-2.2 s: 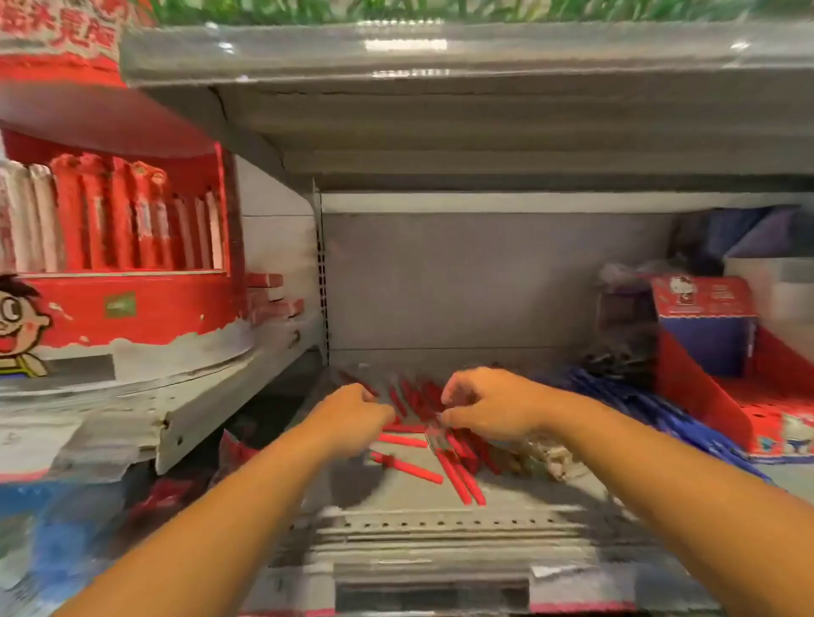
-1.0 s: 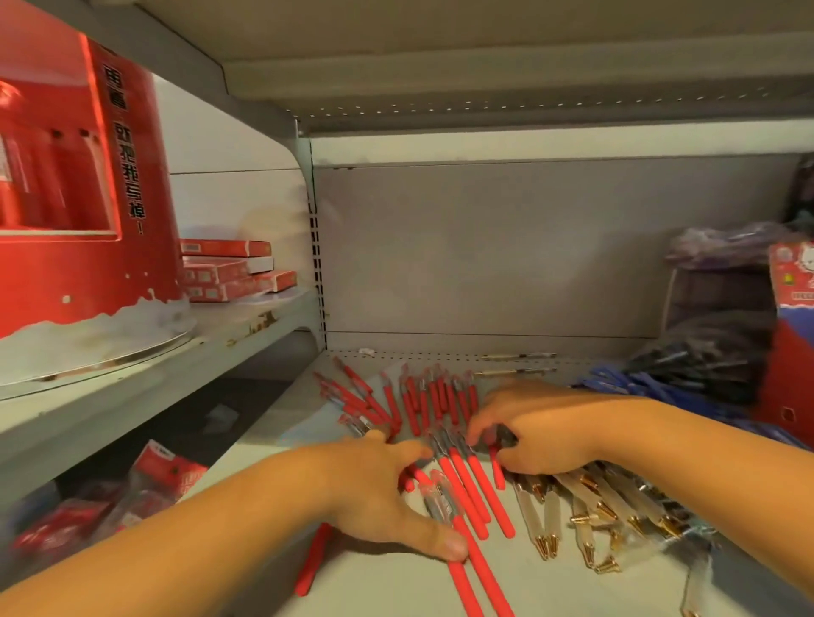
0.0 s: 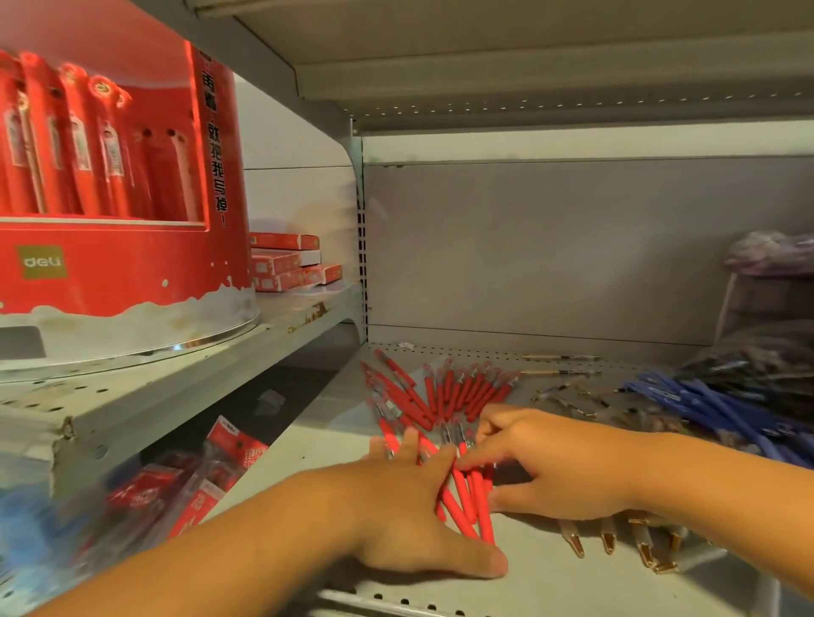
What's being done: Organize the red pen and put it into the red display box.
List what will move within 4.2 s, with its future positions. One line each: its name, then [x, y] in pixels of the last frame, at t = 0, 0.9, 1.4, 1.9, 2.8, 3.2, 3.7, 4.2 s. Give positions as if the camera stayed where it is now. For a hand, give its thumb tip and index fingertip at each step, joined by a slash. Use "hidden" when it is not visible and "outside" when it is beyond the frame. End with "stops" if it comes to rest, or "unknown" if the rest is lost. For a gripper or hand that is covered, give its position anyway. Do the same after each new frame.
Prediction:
bunch of red pens: [448, 452] [445, 438] [432, 451] [431, 451] [438, 444] [453, 440] [447, 436] [458, 442]
left hand: [500, 565]/[460, 438] [464, 496]/[469, 414] [457, 402]/[424, 379] [463, 415]/[428, 388] [444, 403]/[429, 385] [468, 428]/[437, 380] [451, 449]/[451, 407] [497, 459]/[490, 407]
right hand: [472, 497]/[443, 466] [472, 454]/[434, 418] [475, 410]/[416, 375] [470, 392]/[451, 386] [451, 440]/[407, 413] [487, 462]/[445, 383] [475, 448]/[452, 426] [495, 445]/[494, 443]

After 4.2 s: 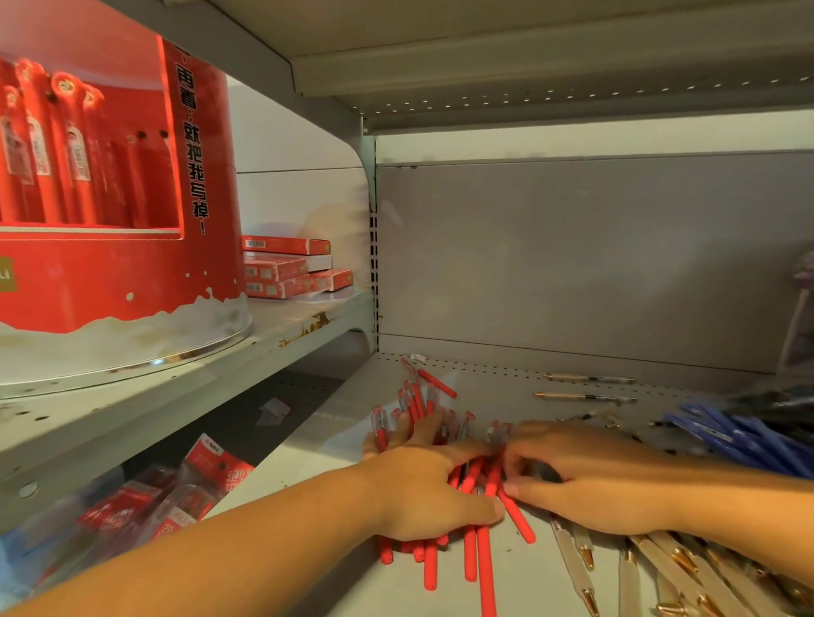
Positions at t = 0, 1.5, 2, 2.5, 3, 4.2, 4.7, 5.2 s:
bunch of red pens: [458, 481] [435, 495] [442, 482] [432, 482] [432, 469] [436, 468] [461, 483] [439, 493]
left hand: [502, 505]/[498, 439] outside/[483, 486] [465, 575]/[470, 454] [436, 390]/[414, 404] [404, 401]/[393, 399] [471, 390]/[439, 346] unknown
right hand: [498, 490]/[499, 486] [457, 540]/[431, 483] [498, 472]/[472, 454] [467, 390]/[458, 396] [399, 401]/[409, 397] [441, 352]/[435, 357] [456, 340]/[455, 350] [434, 457]/[427, 463]

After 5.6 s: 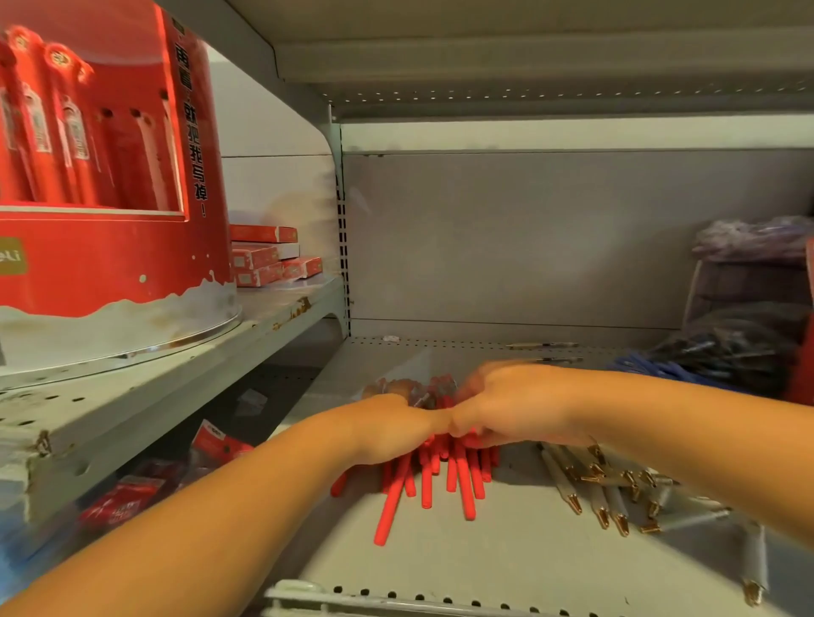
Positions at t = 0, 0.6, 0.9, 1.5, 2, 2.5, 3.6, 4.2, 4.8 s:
bunch of red pens: [435, 452] [439, 449] [440, 445] [430, 444] [407, 431] [414, 430] [420, 398] stops
bunch of cream pens with gold tips: [598, 481] [598, 481] [598, 481] [598, 481] [598, 481] [598, 481] [608, 464] [582, 457] [559, 450]
left hand: [463, 416]/[434, 413] [413, 529]/[439, 407] [412, 545]/[438, 403] [441, 516]/[434, 391] [421, 492]/[422, 382] [434, 404]/[417, 391] [598, 437]/[572, 428] [553, 436]/[536, 406] [563, 438]/[530, 403]
right hand: [447, 430]/[448, 436] [485, 511]/[438, 413] [489, 549]/[441, 405] [427, 498]/[420, 396] [405, 475]/[395, 407] [505, 375]/[494, 379] [681, 473]/[669, 472] [686, 404]/[669, 415] [569, 418]/[530, 416]

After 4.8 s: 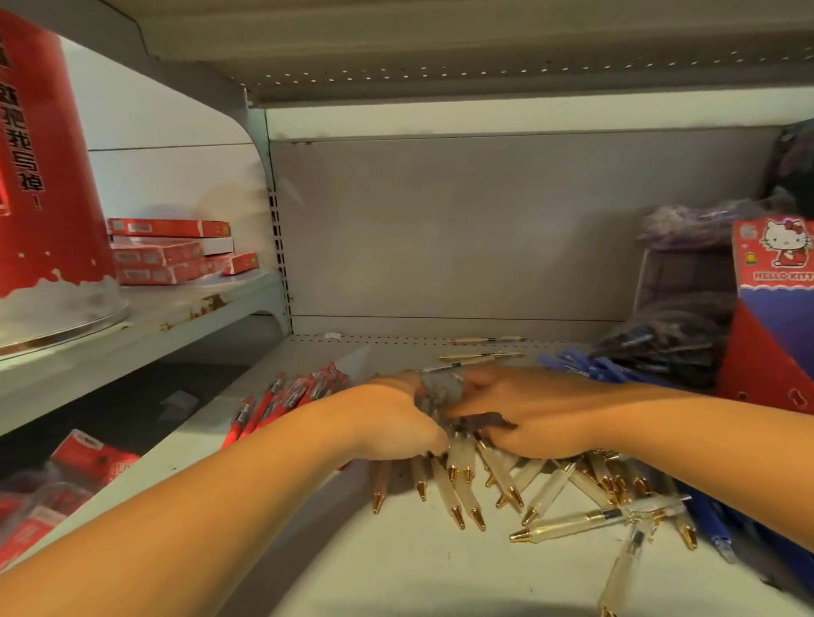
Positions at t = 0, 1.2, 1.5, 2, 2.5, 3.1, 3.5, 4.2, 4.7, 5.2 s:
bunch of cream pens with gold tips: [439, 458] [416, 444] [430, 432] [434, 434] [428, 438] [422, 435] [422, 441] [441, 446] [443, 447] [428, 456]
handful of cream pens with gold tips: [547, 477] [547, 477] [547, 477] [547, 477] [547, 477] [547, 477] [547, 477] [535, 456] [524, 456] [440, 443]
left hand: [451, 443]/[432, 405] [417, 465]/[451, 424] [470, 518]/[485, 458] [455, 511]/[487, 454] [451, 500]/[458, 434] [388, 491]/[418, 432] [455, 513]/[456, 410] [482, 504]/[463, 432] [475, 470]/[458, 417] [450, 505]/[451, 369]
right hand: [470, 421]/[429, 419] [451, 434]/[449, 431] [470, 391]/[435, 397] [447, 400]/[415, 397] [433, 408]/[405, 393] [457, 417]/[408, 399] [437, 437]/[405, 364] [571, 472]/[484, 427] [533, 459]/[527, 464] [427, 427]/[389, 415]

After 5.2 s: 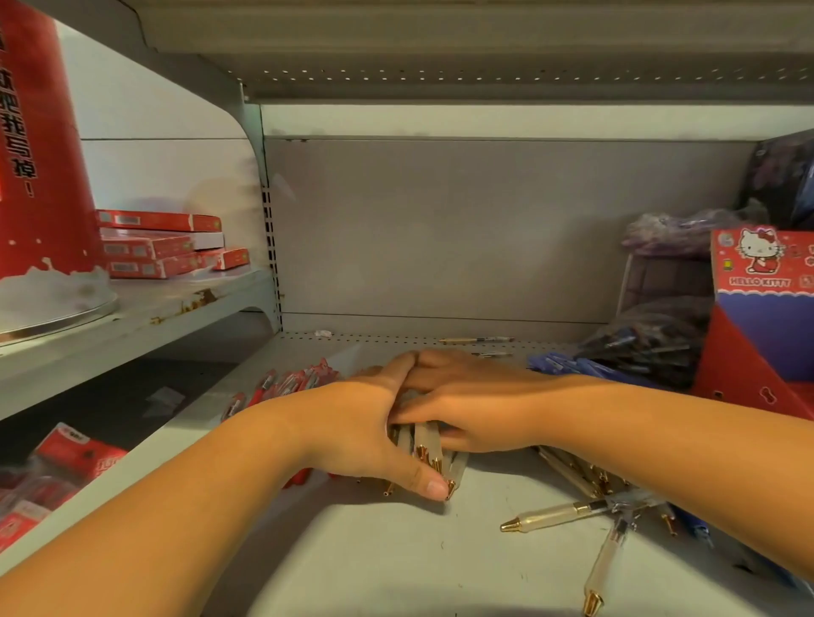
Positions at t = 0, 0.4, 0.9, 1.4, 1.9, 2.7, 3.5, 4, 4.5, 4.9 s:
bunch of cream pens with gold tips: [426, 448] [439, 452] [442, 452] [434, 447] [443, 439] [457, 454] [429, 472] [417, 456] stops
handful of cream pens with gold tips: [432, 439] [450, 447] hidden hidden hidden hidden hidden hidden hidden hidden
cream pen with gold tip: [579, 510] [579, 510] [545, 500] [481, 458] [472, 469] [482, 475] hidden hidden hidden hidden
left hand: [445, 496]/[446, 365] [461, 496]/[460, 415] [480, 511]/[485, 453] [475, 506]/[455, 442] [493, 506]/[488, 468] [504, 534]/[507, 411] [471, 423]/[459, 402] [446, 355]/[417, 331] [415, 343]/[409, 343] [401, 361]/[388, 370]
right hand: [421, 422]/[384, 410] [469, 427]/[425, 416] [549, 496]/[507, 501] [484, 426]/[465, 432] [506, 449]/[533, 435] [467, 440]/[472, 434] [459, 388]/[457, 379] [432, 353]/[429, 351] [425, 324]/[418, 325] [455, 363]/[447, 359]

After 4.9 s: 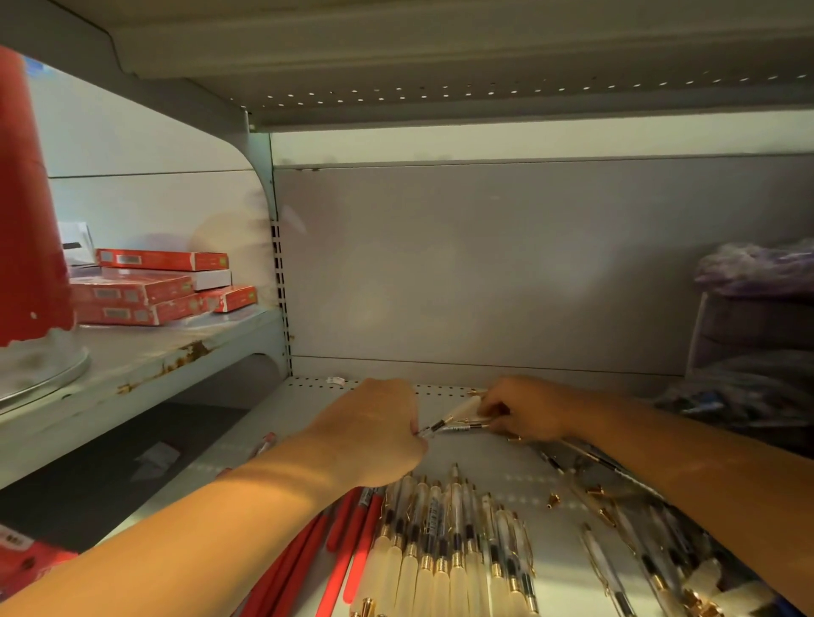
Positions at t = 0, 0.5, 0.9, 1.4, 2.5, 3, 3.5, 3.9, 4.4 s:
cream pen with gold tip: [455, 416] [434, 380] [444, 375] [413, 351] [416, 323] [476, 336] [502, 380] [527, 416] [506, 402]
cream pen with gold tip: [468, 426] [441, 422] [416, 436] [422, 377] [431, 344] [490, 370] [490, 445] [514, 508] [562, 406]
cream pen with gold tip: hidden hidden hidden [471, 398] [466, 338] [516, 344] [561, 393] [594, 406] [560, 419]
cream pen with gold tip: hidden hidden hidden [519, 394] [518, 346] [543, 355] [582, 434] [619, 420] [580, 421]
left hand: [420, 434]/[405, 446] [400, 393]/[403, 392] [452, 375]/[458, 415] [428, 398]/[430, 399] [437, 353]/[440, 361] [497, 370]/[505, 380] [512, 426]/[512, 423] [535, 453]/[548, 465] [496, 437]/[528, 453]
right hand: [487, 427]/[477, 420] [473, 410]/[465, 406] [450, 401]/[443, 386] [472, 361]/[471, 342] [514, 342]/[502, 338] [527, 346]/[509, 346] [556, 395]/[536, 387] [539, 416]/[540, 414] [552, 440]/[554, 424]

